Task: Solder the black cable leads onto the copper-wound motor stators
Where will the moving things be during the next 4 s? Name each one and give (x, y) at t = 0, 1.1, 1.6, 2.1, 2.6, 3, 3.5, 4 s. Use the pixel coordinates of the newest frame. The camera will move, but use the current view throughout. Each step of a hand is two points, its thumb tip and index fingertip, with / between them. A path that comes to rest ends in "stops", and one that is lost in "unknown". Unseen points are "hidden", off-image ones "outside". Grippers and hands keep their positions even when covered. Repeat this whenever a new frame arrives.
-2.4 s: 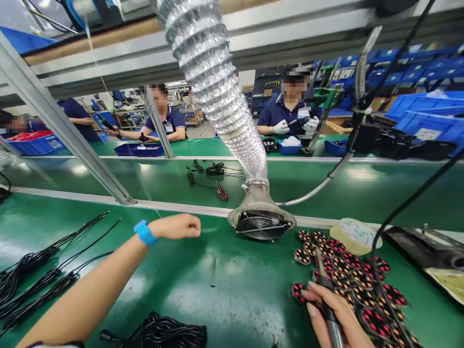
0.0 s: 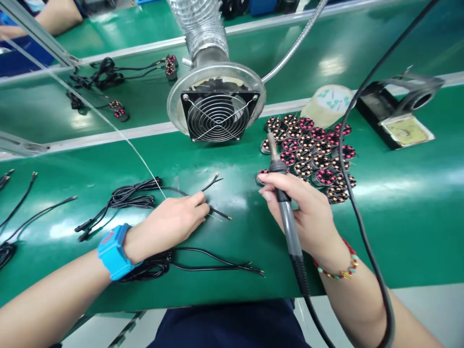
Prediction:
soldering iron: (286, 211) (258, 211) (248, 206) (249, 206) (252, 204) (255, 203) (278, 200) (277, 199)
bundled black cable: (134, 190) (140, 191) (145, 191) (150, 190) stops
red copper-wound motor stator: (263, 177) (236, 193) (234, 195) (237, 197) (239, 194) stops
thin silver solder wire: (120, 133) (120, 133) (127, 139) (145, 141) (152, 127) (137, 152) stops
left hand: (203, 215)/(202, 217) (219, 212)/(218, 216) (220, 189)/(221, 196) (226, 194)/(227, 197) (230, 199)/(229, 201) (222, 203)/(221, 207) stops
right hand: (268, 191)/(256, 181) (255, 200)/(237, 188) (241, 203)/(228, 184) (240, 202)/(232, 182) (238, 201)/(234, 179) (243, 200)/(236, 179) (257, 193)/(258, 171) (248, 196)/(259, 168)

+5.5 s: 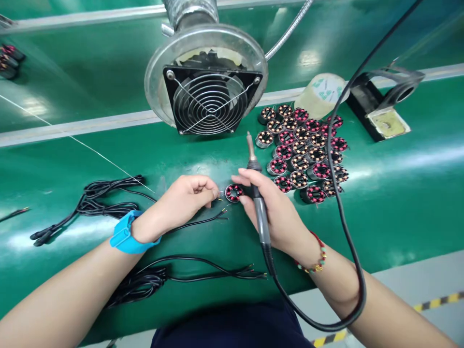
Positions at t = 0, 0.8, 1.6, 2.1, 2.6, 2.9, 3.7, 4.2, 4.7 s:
soldering iron: (260, 205) (313, 221) (284, 207) (249, 203) (248, 205) (251, 205) (251, 201) (316, 220) (330, 229)
red copper-wound motor stator: (233, 192) (234, 193) (234, 193) (233, 194) (237, 195) (239, 197) stops
thin silver solder wire: (94, 151) (94, 151) (94, 151) (94, 151) (94, 151) (104, 142) (116, 160) stops
right hand: (243, 198)/(234, 172) (265, 204)/(260, 204) (253, 196)/(251, 172) (235, 191)/(222, 175) (232, 198)/(222, 181) (232, 199)/(225, 180) (234, 194)/(224, 175) (264, 201)/(259, 191) (275, 208)/(269, 214)

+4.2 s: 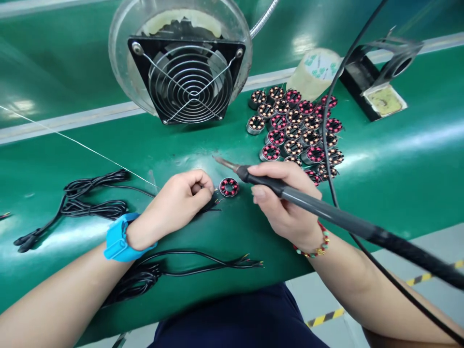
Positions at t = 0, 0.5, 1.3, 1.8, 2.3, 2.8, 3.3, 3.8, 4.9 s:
soldering iron: (308, 203) (323, 210) (248, 197) (238, 195) (242, 195) (241, 198) (255, 196) (325, 215) (268, 203)
thin silver solder wire: (94, 151) (94, 151) (94, 151) (94, 151) (83, 134) (77, 164) stops
right hand: (253, 187)/(247, 177) (265, 193)/(258, 201) (226, 187)/(216, 170) (225, 188)/(213, 169) (224, 188)/(214, 168) (227, 193)/(212, 174) (235, 184)/(224, 159) (271, 196)/(266, 201) (238, 184)/(227, 164)

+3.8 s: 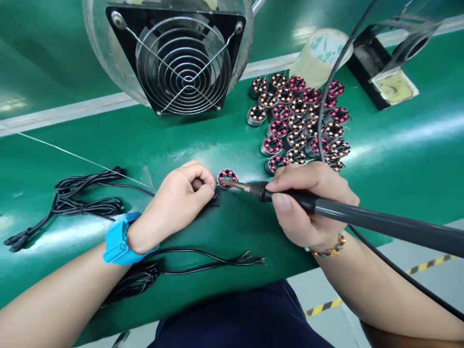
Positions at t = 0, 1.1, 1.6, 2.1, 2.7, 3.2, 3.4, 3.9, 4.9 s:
soldering iron: (337, 211) (271, 199) (256, 195) (345, 195) (271, 190) (235, 190) (233, 192) (234, 191) (273, 180)
bundled black cable: (87, 181) (86, 180) (84, 181) (86, 181) (86, 181) (85, 180) (84, 181) (84, 183) (61, 182)
red copper-wound motor stator: (228, 179) (225, 178) (225, 178) (226, 179) (226, 179) (220, 183) (219, 182) (219, 185) (186, 140)
red copper-wound motor stator: (276, 164) (276, 164) (276, 164) (276, 164) (276, 164) (276, 164) (276, 164) (276, 164) (253, 164)
left hand: (211, 186)/(211, 192) (209, 185)/(212, 189) (203, 185)/(205, 179) (204, 186)/(205, 189) (206, 183)/(202, 191) (212, 181)/(207, 190) (210, 178)/(203, 193) (214, 186)/(210, 198) (195, 169)/(206, 178)
right hand: (274, 190)/(269, 196) (238, 179)/(225, 157) (234, 177)/(220, 158) (281, 188)/(263, 180) (241, 174)/(230, 146) (222, 188)/(207, 167) (220, 184)/(204, 166) (221, 180)/(209, 164) (262, 165)/(253, 153)

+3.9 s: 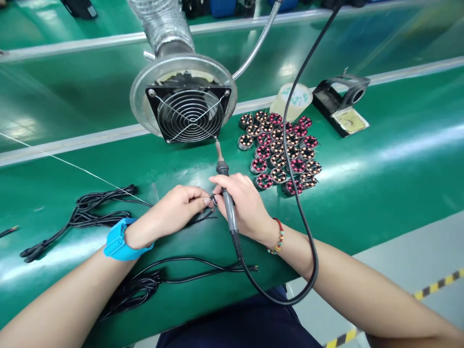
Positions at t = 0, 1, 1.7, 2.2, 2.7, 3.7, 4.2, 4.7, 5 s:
soldering iron: (228, 203) (259, 193) (231, 194) (232, 197) (234, 200) (231, 204) (233, 203) stops
bundled black cable: (102, 197) (81, 198) stops
red copper-wound motor stator: (216, 199) (189, 161) stops
red copper-wound motor stator: (264, 181) (244, 181) (220, 192) (219, 194) (219, 195) (217, 197) (219, 196) stops
thin silver solder wire: (91, 174) (91, 174) (91, 174) (66, 139) (94, 145) (94, 155) (88, 175) stops
left hand: (212, 199)/(209, 210) (197, 185)/(205, 192) (201, 194)/(203, 191) (207, 198)/(208, 202) (206, 192)/(207, 193) (208, 191)/(203, 203) (211, 200)/(204, 207) (207, 188)/(205, 198) (210, 194)/(206, 201)
right hand: (218, 194)/(208, 181) (249, 181)/(242, 172) (214, 197)/(219, 177) (218, 202)/(216, 181) (221, 203)/(214, 183) stops

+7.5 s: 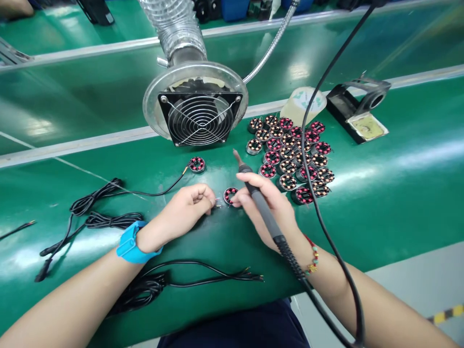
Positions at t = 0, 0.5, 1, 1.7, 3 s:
soldering iron: (262, 205) (308, 217) (299, 216) (254, 204) (246, 208)
right hand: (239, 198)/(235, 179) (262, 202)/(259, 202) (258, 202)/(255, 205) (234, 192)/(225, 177) (228, 199)/(220, 184)

